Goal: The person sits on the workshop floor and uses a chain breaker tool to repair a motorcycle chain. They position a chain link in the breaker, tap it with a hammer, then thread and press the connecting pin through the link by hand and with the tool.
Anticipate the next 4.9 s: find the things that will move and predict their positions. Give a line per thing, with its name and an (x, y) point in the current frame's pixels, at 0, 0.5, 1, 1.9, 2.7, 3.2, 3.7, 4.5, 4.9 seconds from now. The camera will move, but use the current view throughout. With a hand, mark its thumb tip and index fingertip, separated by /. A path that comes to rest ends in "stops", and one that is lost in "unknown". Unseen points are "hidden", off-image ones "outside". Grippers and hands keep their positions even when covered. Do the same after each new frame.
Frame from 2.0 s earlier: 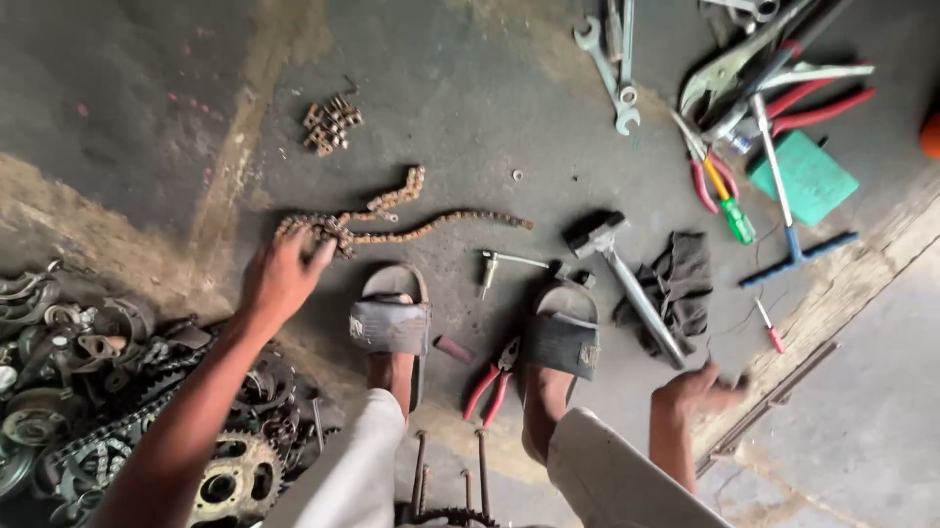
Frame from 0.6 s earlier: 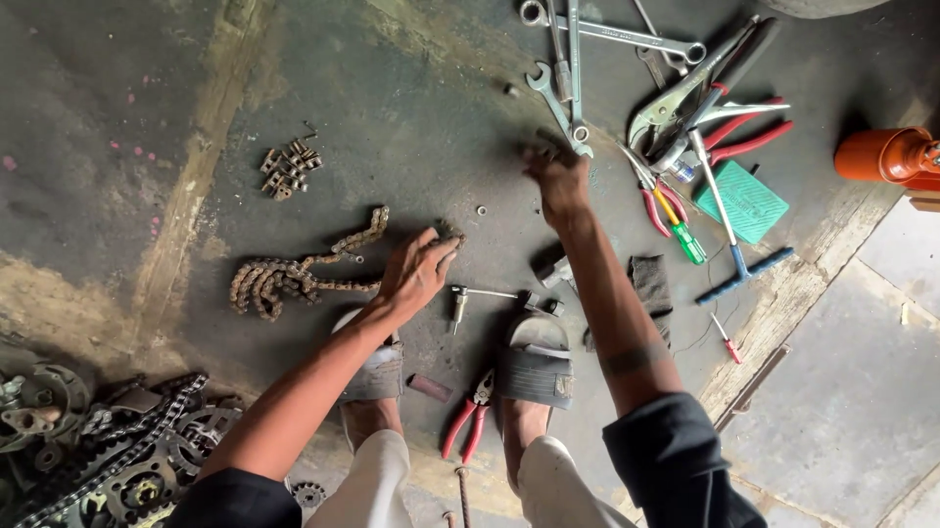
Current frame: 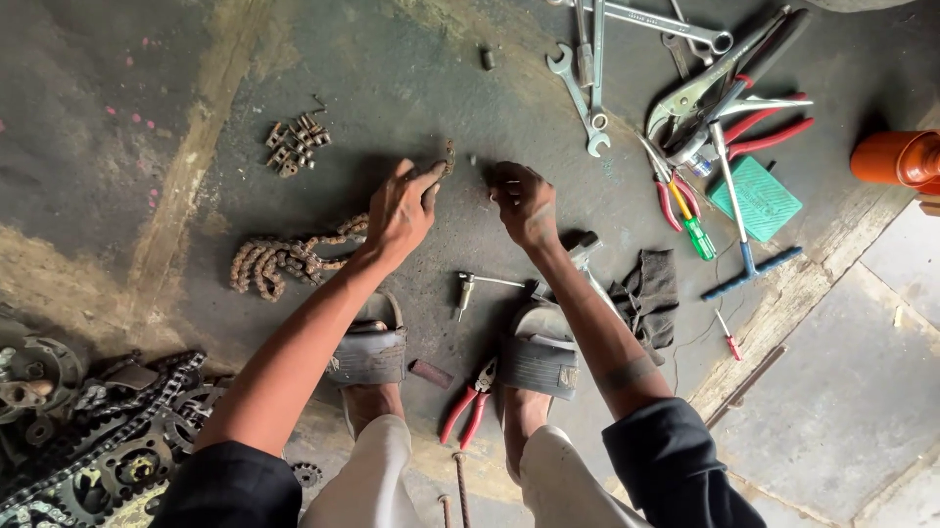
rusty motorcycle chain: (311, 252) (309, 255) (306, 255) (318, 250) (336, 238) (335, 235) (324, 247) stops
metal chain breaker tool: (473, 285) (473, 285) (473, 285) (473, 285) (473, 285) (455, 263) (460, 141) (477, 150) (476, 144)
small steel nut: (492, 185) (480, 133) (473, 160) hidden hidden hidden hidden hidden hidden
left hand: (433, 189)/(437, 165) (433, 189)/(433, 164) (434, 175)/(445, 163) (426, 173)/(440, 155) (481, 260)/(471, 238) (467, 269)/(455, 261) (464, 156)/(455, 139) (482, 166)/(477, 142) (477, 162)/(475, 145)
right hand: (494, 189)/(494, 171) (484, 154)/(480, 133) (478, 158)/(467, 143) (481, 169)/(481, 155) stops

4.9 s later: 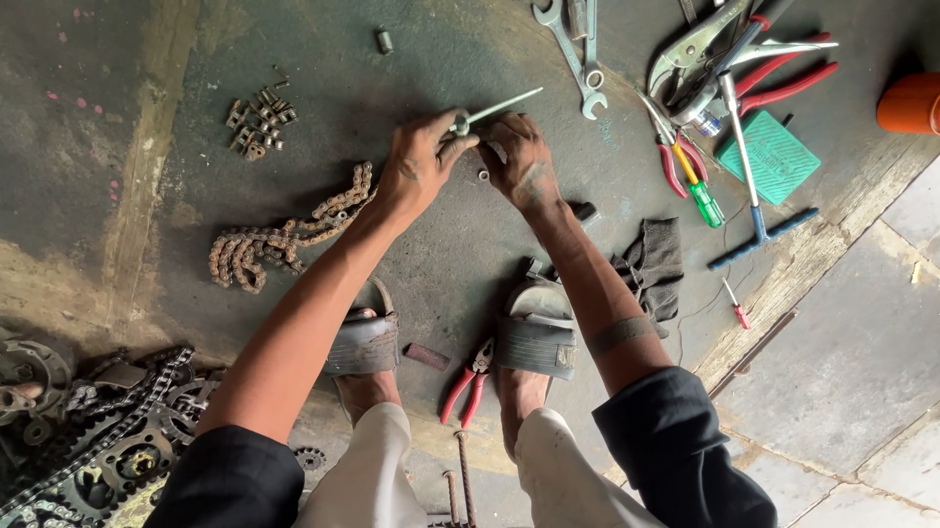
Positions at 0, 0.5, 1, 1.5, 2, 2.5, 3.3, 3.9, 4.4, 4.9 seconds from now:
rusty motorcycle chain: (316, 227) (315, 227) (313, 224) (314, 220) (278, 216) stops
metal chain breaker tool: (466, 123) (467, 127) (464, 128) (473, 140) (465, 140) (465, 150) (466, 138) (464, 144) (152, 216) outside
steel hammer: (586, 229) (586, 229) (586, 229) (586, 229) (559, 277) (455, 295) (395, 240) (392, 237) (653, 411) hidden
dark grey rag: (654, 268) (654, 268) (654, 268) (654, 268) (654, 268) (654, 268) (654, 268) (654, 268) (606, 277) outside
left hand: (469, 141)/(468, 123) (473, 141)/(473, 119) (467, 142)/(472, 118) (472, 150)/(473, 124) (472, 144)/(467, 123) (471, 156)/(468, 138) (472, 145)/(475, 125) (475, 143)/(469, 128) (211, 229)/(199, 203) outside
right hand: (477, 149)/(481, 137) (481, 150)/(482, 137) (482, 151)/(479, 135) (485, 152)/(484, 133) (562, 262)/(594, 247) (516, 240)/(539, 221) (484, 188)/(506, 153) (493, 184)/(501, 171) (623, 371)/(648, 343) outside

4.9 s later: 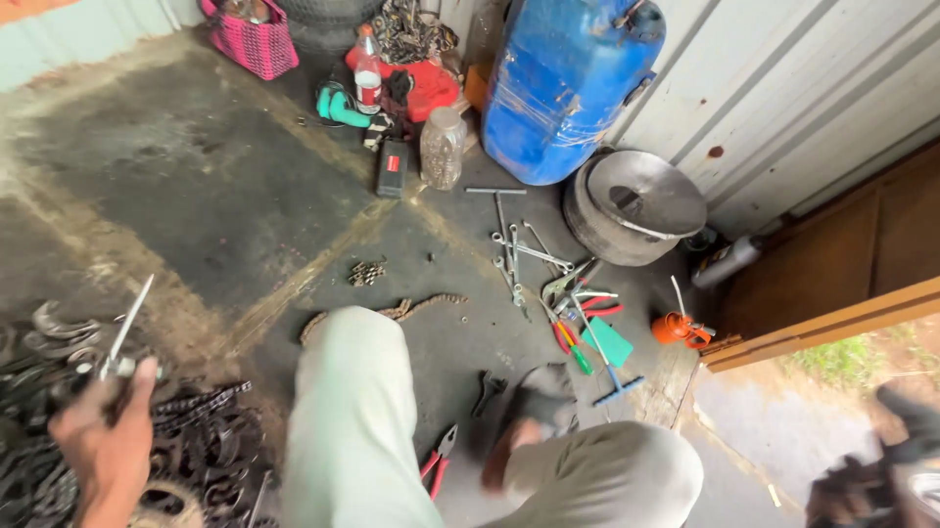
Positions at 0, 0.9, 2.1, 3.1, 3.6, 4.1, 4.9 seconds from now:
metal chain breaker tool: (115, 356) (509, 250) (495, 288) (499, 292) (500, 295) (501, 289) (503, 297)
steel hammer: (908, 433) (548, 373) (523, 403) (533, 389) (524, 285) (517, 308) (515, 303)
left hand: (148, 373)/(143, 376) (518, 259)/(511, 256) (498, 293)/(495, 290) (499, 295)/(498, 292) (502, 298)/(499, 290) (503, 293)/(502, 291) (505, 301)/(499, 296)
right hand: (919, 506)/(892, 466) (525, 365)/(529, 368) (502, 413)/(512, 418) (511, 398)/(522, 401) (507, 280)/(534, 272) (503, 299)/(527, 285) (503, 298)/(525, 283)

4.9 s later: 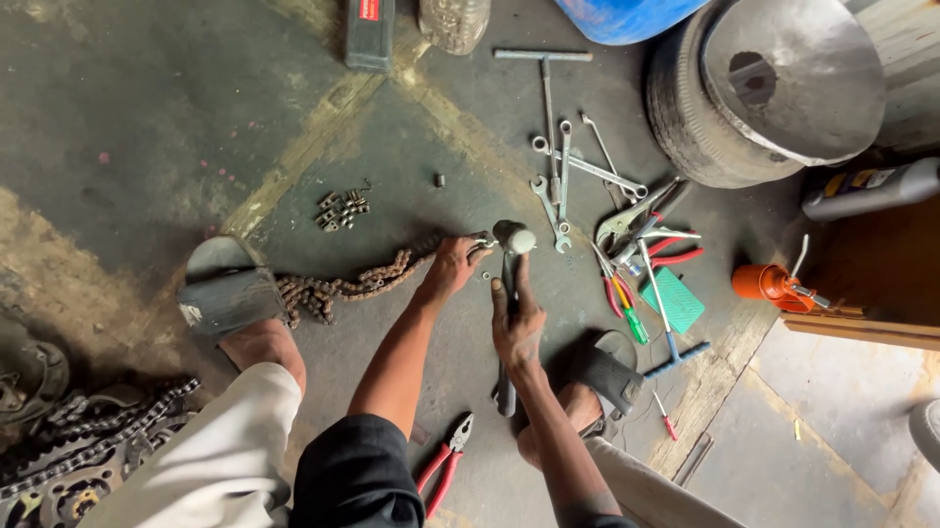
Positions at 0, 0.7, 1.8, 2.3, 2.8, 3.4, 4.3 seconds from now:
rusty motorcycle chain: (350, 287) (350, 287) (350, 287) (350, 287) (350, 287) (392, 267) (362, 281)
metal chain breaker tool: (483, 242) (479, 246) (459, 233) (432, 222) (438, 239) (381, 252) (336, 235)
steel hammer: (511, 290) (505, 302) (514, 314) (506, 335) (500, 341) stops
left hand: (486, 249)/(476, 239) (483, 253)/(478, 246) (469, 239)/(470, 235) (441, 231)/(433, 228) (431, 257)/(422, 237) (394, 268)/(358, 241) (321, 246)/(313, 232)
right hand: (493, 283)/(522, 254) (489, 290)/(517, 259) (501, 301)/(527, 275) (496, 345)/(520, 318) (502, 260)/(513, 269) (499, 242)/(489, 229) (496, 241)/(493, 232)

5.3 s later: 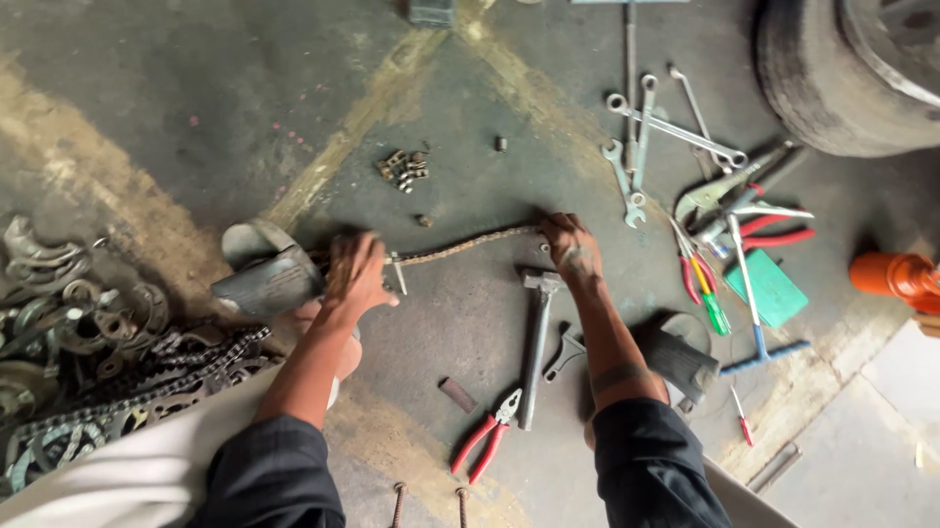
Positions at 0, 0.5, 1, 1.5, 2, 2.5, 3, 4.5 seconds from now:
metal chain breaker tool: (395, 267) (363, 233) (475, 205) (514, 210) (523, 222) (525, 229) stops
left hand: (395, 300)/(379, 238) (360, 241)/(338, 233) (481, 219)/(476, 219) (518, 223)/(518, 217) (531, 235)/(527, 225) (529, 240)/(526, 227) (529, 238)/(526, 230) (535, 236)/(534, 230)
right hand: (550, 233)/(542, 221) (538, 241)/(530, 229) (529, 245)/(530, 233) (538, 250)/(537, 234) stops

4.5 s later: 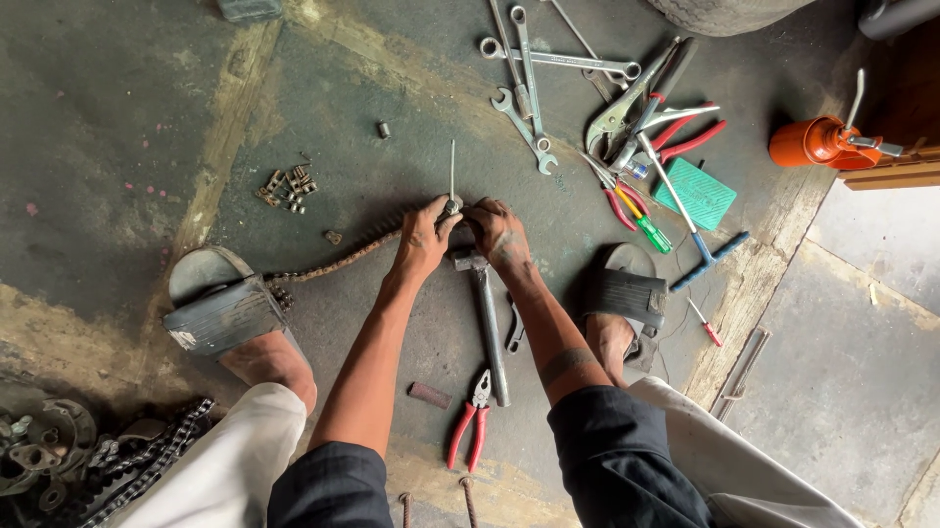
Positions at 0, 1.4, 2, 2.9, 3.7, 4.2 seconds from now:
steel hammer: (485, 312) (504, 286) (484, 277) (479, 275) (478, 290) (478, 304)
right hand: (467, 220)/(466, 212) (496, 262)/(496, 279) (470, 255)/(496, 217) (470, 254)/(495, 219) (470, 258)/(488, 225) (478, 312)/(488, 279)

